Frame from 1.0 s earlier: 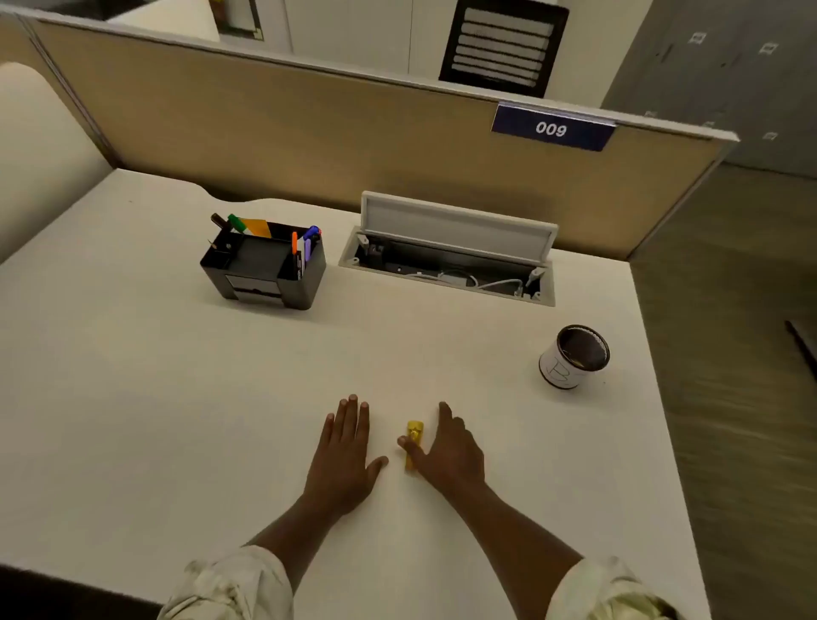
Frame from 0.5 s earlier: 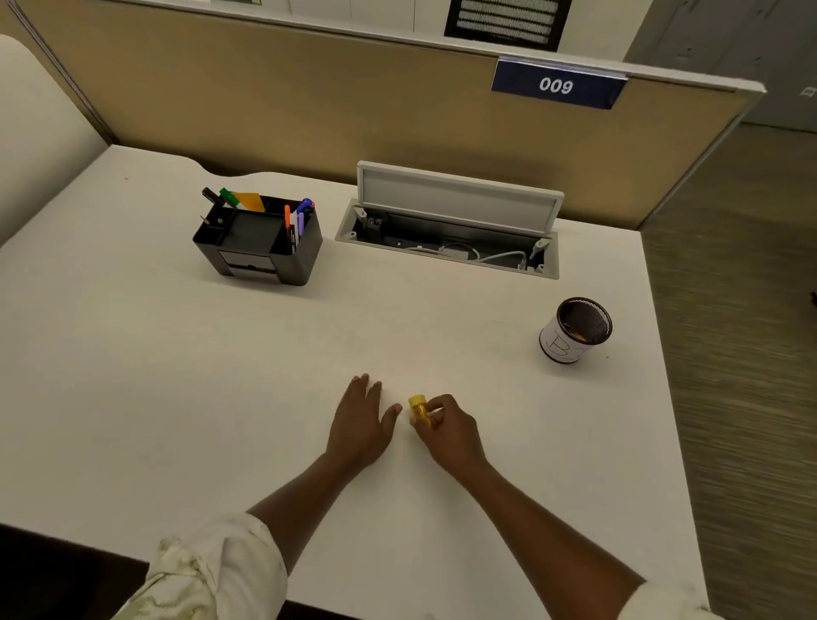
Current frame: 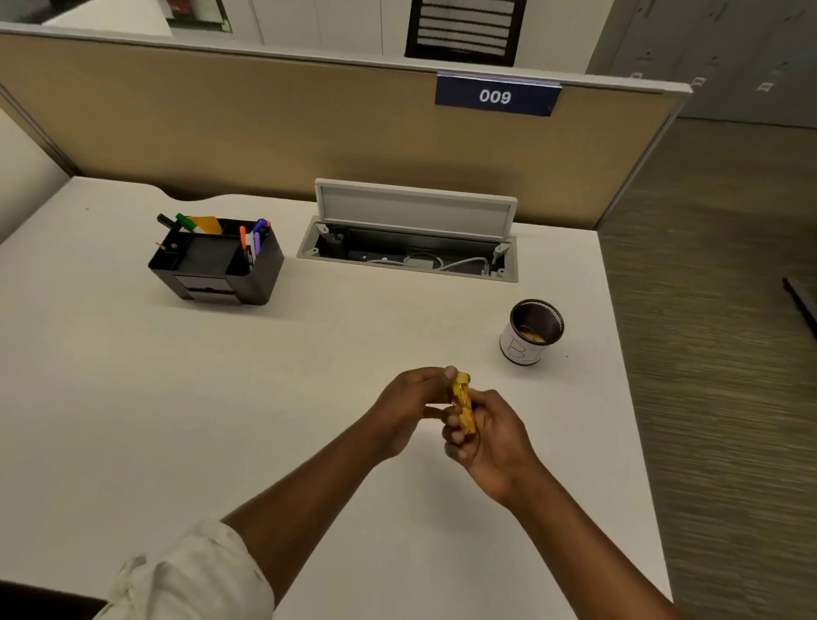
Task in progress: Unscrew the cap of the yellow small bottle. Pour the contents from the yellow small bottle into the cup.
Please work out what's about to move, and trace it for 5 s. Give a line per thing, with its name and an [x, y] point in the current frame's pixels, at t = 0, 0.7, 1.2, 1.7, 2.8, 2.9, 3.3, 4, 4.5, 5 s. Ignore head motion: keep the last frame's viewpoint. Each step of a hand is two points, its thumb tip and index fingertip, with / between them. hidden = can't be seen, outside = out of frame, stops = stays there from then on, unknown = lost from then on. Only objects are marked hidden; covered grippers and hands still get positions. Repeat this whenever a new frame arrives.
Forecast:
small yellow translucent bottle: [465, 408] [555, 339] [563, 318] [564, 314] [577, 318] [573, 306] [570, 309] [558, 307] [557, 305] [546, 306]
yellow bottle cap: [461, 380] [556, 314] [565, 297] [565, 294] [538, 288] [536, 288] [523, 298] [520, 298] [519, 304] [531, 292]
left hand: [453, 370]/[466, 388] [549, 304]/[565, 323] [562, 286]/[569, 312] [560, 287]/[575, 307] [532, 275]/[546, 289] [530, 277]/[542, 291] [518, 284]/[525, 301] [515, 285]/[523, 303] [520, 289]/[520, 302] [522, 277]/[538, 286]
right hand: [464, 393]/[439, 402] [567, 312]/[539, 345] [575, 294]/[552, 331] [572, 295]/[547, 322] [578, 309]/[567, 319] [573, 310]/[568, 311] [565, 319]/[566, 303] [553, 307]/[556, 292] [565, 305]/[576, 289] [561, 317]/[561, 312]

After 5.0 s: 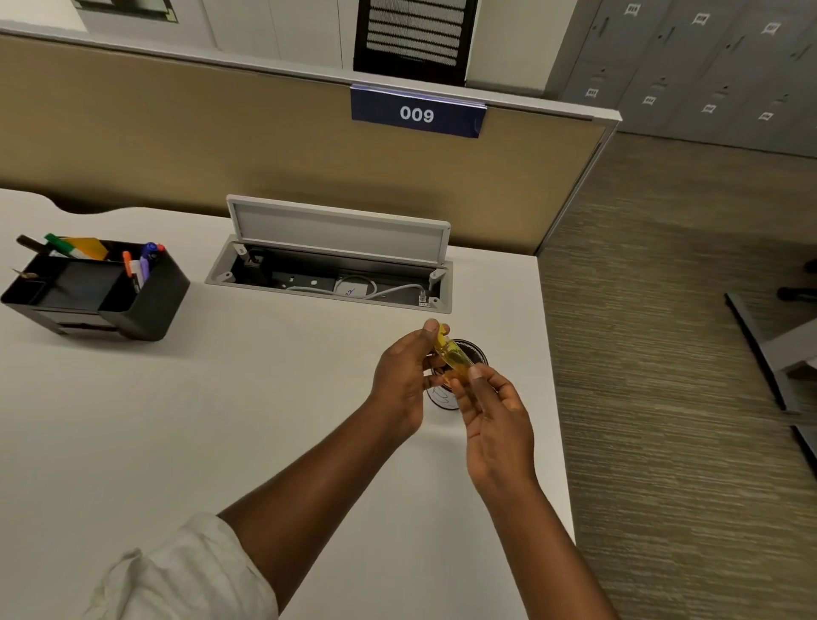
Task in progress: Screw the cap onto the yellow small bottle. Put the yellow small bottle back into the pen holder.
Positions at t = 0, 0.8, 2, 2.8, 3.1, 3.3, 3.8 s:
small yellow translucent bottle: [457, 359] [386, 397] [214, 453] [92, 433] [85, 401] [102, 380] [55, 313]
yellow bottle cap: [442, 341] [371, 371] [185, 420] [58, 399] [67, 378] [97, 355] [70, 309]
left hand: [432, 324]/[451, 333] [358, 367]/[394, 367] [142, 431]/[210, 400] [7, 427]/[86, 386] [70, 423]/[124, 385] [92, 395]/[100, 370] [37, 328]/[42, 312]
right hand: [474, 372]/[476, 364] [405, 420]/[411, 406] [206, 479]/[227, 443] [70, 458]/[101, 421] [69, 423]/[78, 425] [89, 427]/[124, 398] [135, 506]/[165, 440]

